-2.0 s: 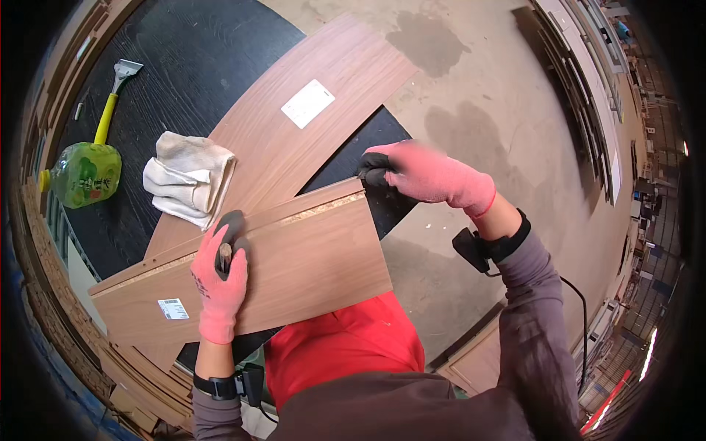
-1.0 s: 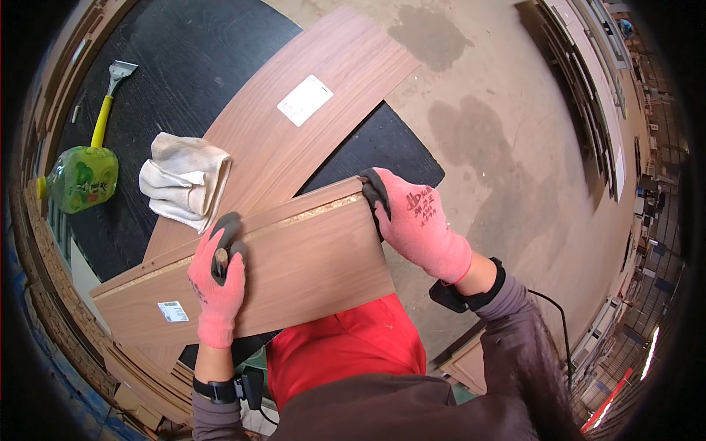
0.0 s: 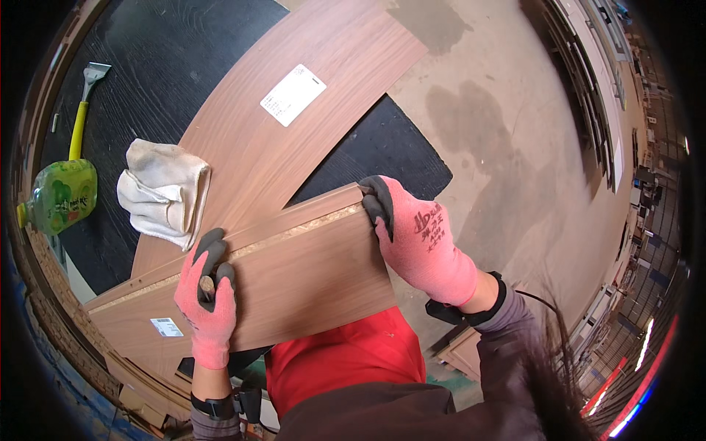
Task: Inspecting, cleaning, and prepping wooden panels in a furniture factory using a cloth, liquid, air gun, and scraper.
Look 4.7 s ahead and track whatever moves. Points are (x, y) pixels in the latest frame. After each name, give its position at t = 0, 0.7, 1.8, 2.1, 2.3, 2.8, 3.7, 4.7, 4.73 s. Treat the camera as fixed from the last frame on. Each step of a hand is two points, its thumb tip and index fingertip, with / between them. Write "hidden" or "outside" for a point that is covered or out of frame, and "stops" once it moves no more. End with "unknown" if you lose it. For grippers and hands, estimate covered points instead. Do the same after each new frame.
grooved wooden panel with label: (261, 282) (260, 282) (151, 332) (159, 311) (166, 298) (166, 298) (214, 284) (370, 417) (373, 417)
black-handled T-shaped metal scraper: (206, 288) (207, 287) (136, 304) (112, 203) (115, 152) (112, 144) (112, 144) hidden hidden
left hand: (221, 280)/(211, 248) (220, 274)/(211, 245) (152, 307)/(136, 267) (136, 316)/(113, 306) (122, 326)/(105, 328) (106, 328)/(106, 320) (119, 343)/(117, 326) (454, 417)/(459, 404) (452, 421)/(456, 409)
right hand: (381, 217)/(373, 184) (375, 218)/(371, 183) (213, 282)/(183, 253) (137, 172)/(127, 163) (141, 126)/(136, 125) (134, 172)/(127, 130) (246, 327)/(233, 313) (357, 430)/(364, 424) (360, 430)/(365, 425)

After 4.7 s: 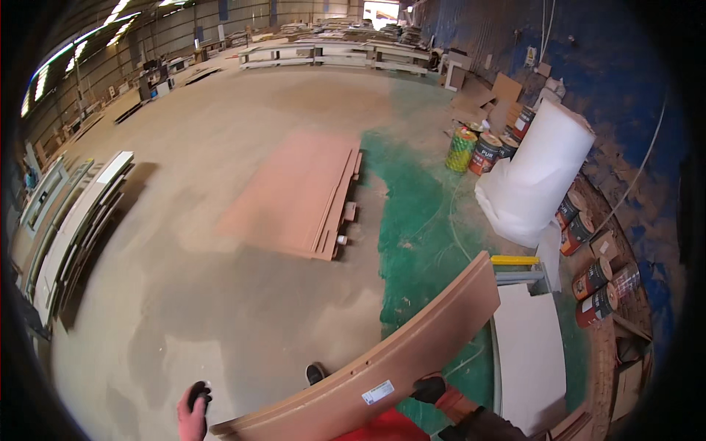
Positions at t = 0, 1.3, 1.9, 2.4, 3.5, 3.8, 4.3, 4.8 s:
grooved wooden panel with label: (381, 375) (414, 112) (369, 121) (336, 119) (322, 132) (322, 130) (325, 131) hidden
left hand: (205, 400)/(205, 388) (406, 119)/(408, 121) (363, 131)/(365, 135) (362, 177)/(365, 182) (404, 154)/(408, 157) (407, 151)/(411, 155) (398, 154)/(400, 159) (405, 146)/(404, 153)
right hand: (411, 381)/(401, 373) (438, 178)/(433, 181) (410, 143)/(412, 149) (363, 124)/(367, 129) (346, 138)/(346, 140) (345, 140)/(344, 142) (359, 139)/(359, 142) (361, 155)/(360, 157)

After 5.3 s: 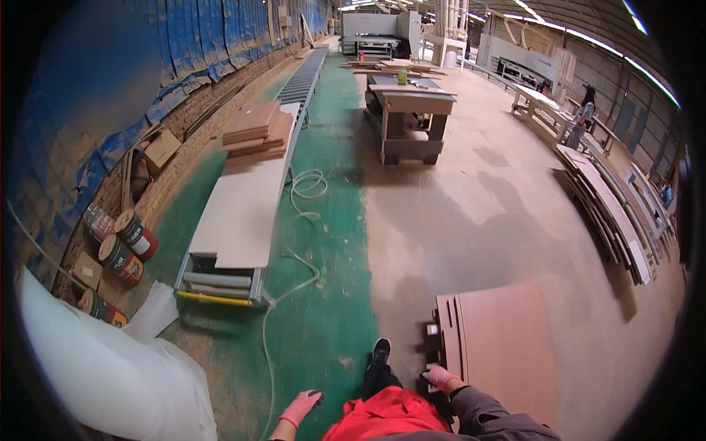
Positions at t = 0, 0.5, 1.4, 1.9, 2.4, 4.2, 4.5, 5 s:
long plain wooden panel: (410, 89) (410, 89) (410, 89) (410, 89) (410, 89) (420, 103) stops
white cloth: hidden (420, 85) (420, 85) (420, 85) (420, 85) (470, 102) (434, 88) (448, 90)
left hand: (319, 394)/(318, 394) (290, 331)/(288, 324) (335, 180)/(336, 184) (351, 168)/(348, 172) (356, 116)/(355, 119) (355, 98)/(351, 102) (359, 97)/(354, 96) (364, 99)/(360, 98)
right hand: (421, 375)/(425, 376) (418, 278)/(417, 285) (428, 221)/(427, 227) (430, 150)/(430, 154) (432, 111)/(432, 116) (471, 102)/(470, 104) (437, 92)/(438, 90) (446, 95)/(448, 93)

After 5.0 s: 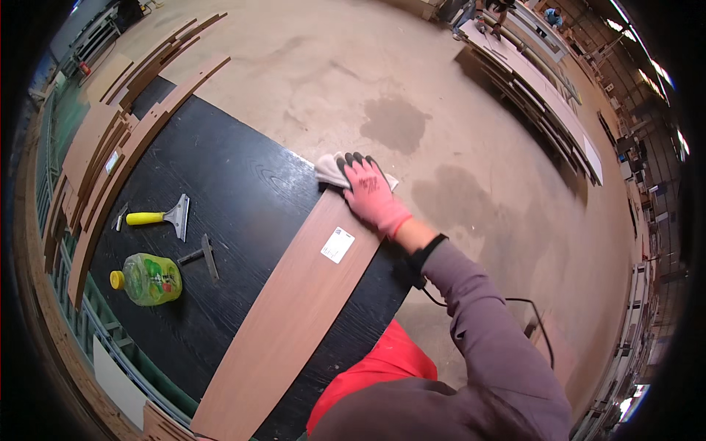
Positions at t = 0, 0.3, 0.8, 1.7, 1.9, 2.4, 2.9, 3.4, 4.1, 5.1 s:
long plain wooden panel: (292, 303) (295, 303) (305, 310) (305, 310) (305, 310) (305, 310) (305, 310) (305, 310) (308, 304) (306, 295)
white cloth: (342, 171) (275, 327) (271, 338) (246, 270) (247, 275) (264, 288) (262, 273) (286, 296) (354, 159) (410, 158)
green bottle with yellow cap: (149, 279) (149, 279) (149, 279) (178, 294) (174, 297) (174, 297) (199, 304) (155, 312) stops
left hand: (211, 414)/(200, 410) (216, 416)/(206, 412) (202, 423)/(191, 419) (200, 302)/(184, 288) (200, 306)/(193, 291) (200, 305)/(194, 292) (207, 311)/(187, 296) (163, 322)/(146, 319) (253, 393)/(224, 378) (251, 391)/(223, 378)
right hand: (343, 192)/(341, 169) (296, 342)/(276, 333) (293, 350)/(272, 342) (258, 240)/(235, 251) (258, 243)/(233, 255) (273, 254)/(242, 266) (263, 267)/(249, 251) (303, 311)/(291, 287) (346, 176)/(355, 160) (410, 173)/(415, 164)

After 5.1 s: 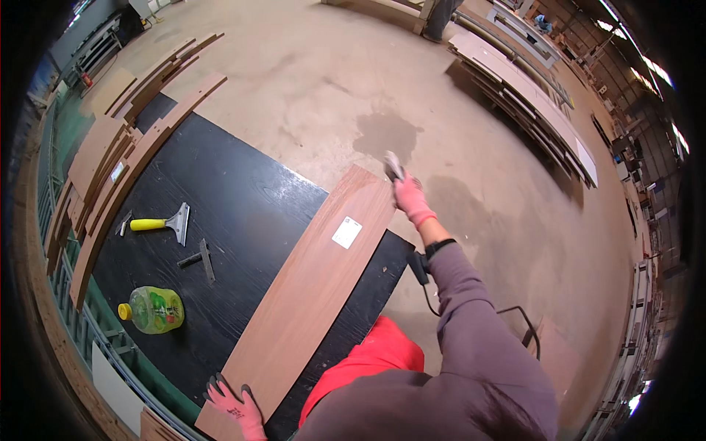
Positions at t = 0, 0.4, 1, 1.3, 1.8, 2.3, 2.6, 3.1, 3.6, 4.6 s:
long plain wooden panel: (298, 300) (298, 308) (283, 330) (282, 324) (277, 329) (285, 323) (297, 315) (303, 306) (292, 304) (296, 305)
white cloth: (394, 169) (415, 180) (235, 365) (211, 432) (239, 405) (237, 431) (289, 354) (391, 173) (368, 152) (269, 347)
left hand: (244, 391)/(217, 378) (229, 401)/(207, 395) (222, 440)/(219, 426) outside/(227, 430) outside/(232, 431) outside/(210, 433) (196, 418)/(191, 411) (191, 416)/(193, 416) outside (203, 437)/(190, 438)
right hand: (394, 183)/(399, 174) (420, 196)/(418, 176) (256, 373)/(232, 360) (231, 435)/(209, 433) (261, 410)/(235, 407) (256, 436)/(233, 433) (310, 366)/(287, 353) (390, 185)/(398, 174) (375, 152)/(366, 153) (286, 356)/(269, 344)

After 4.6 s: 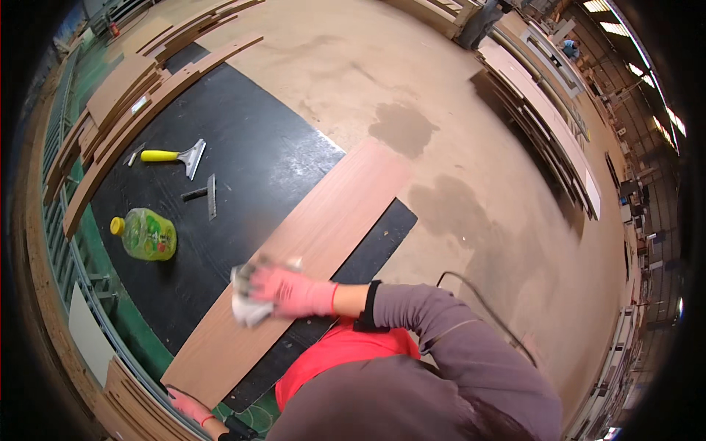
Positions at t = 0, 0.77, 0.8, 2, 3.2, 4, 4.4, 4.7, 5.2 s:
long plain wooden panel: (289, 265) (284, 275) (284, 275) (266, 294) (266, 294) (273, 284) (277, 275) (282, 269) (285, 269)
white cloth: (256, 293) (303, 254) (321, 223) (207, 327) outside (322, 205) (282, 236) (256, 307) (429, 168)
left hand: (167, 390)/(153, 388) (174, 398)/(161, 394) (174, 398)/(161, 393) (195, 413)/(196, 399) (245, 430)/(244, 428) (168, 384)/(172, 379) (167, 384)/(170, 380) (164, 384)/(168, 381) (167, 386)/(174, 382)
right hand: (272, 306)/(256, 290) (320, 265)/(310, 253) (340, 240)/(333, 227) (223, 342)/(203, 322) (265, 435)/(252, 432) (329, 219)/(326, 201) (299, 250)/(293, 240) (277, 320)/(252, 311) (433, 160)/(427, 161)

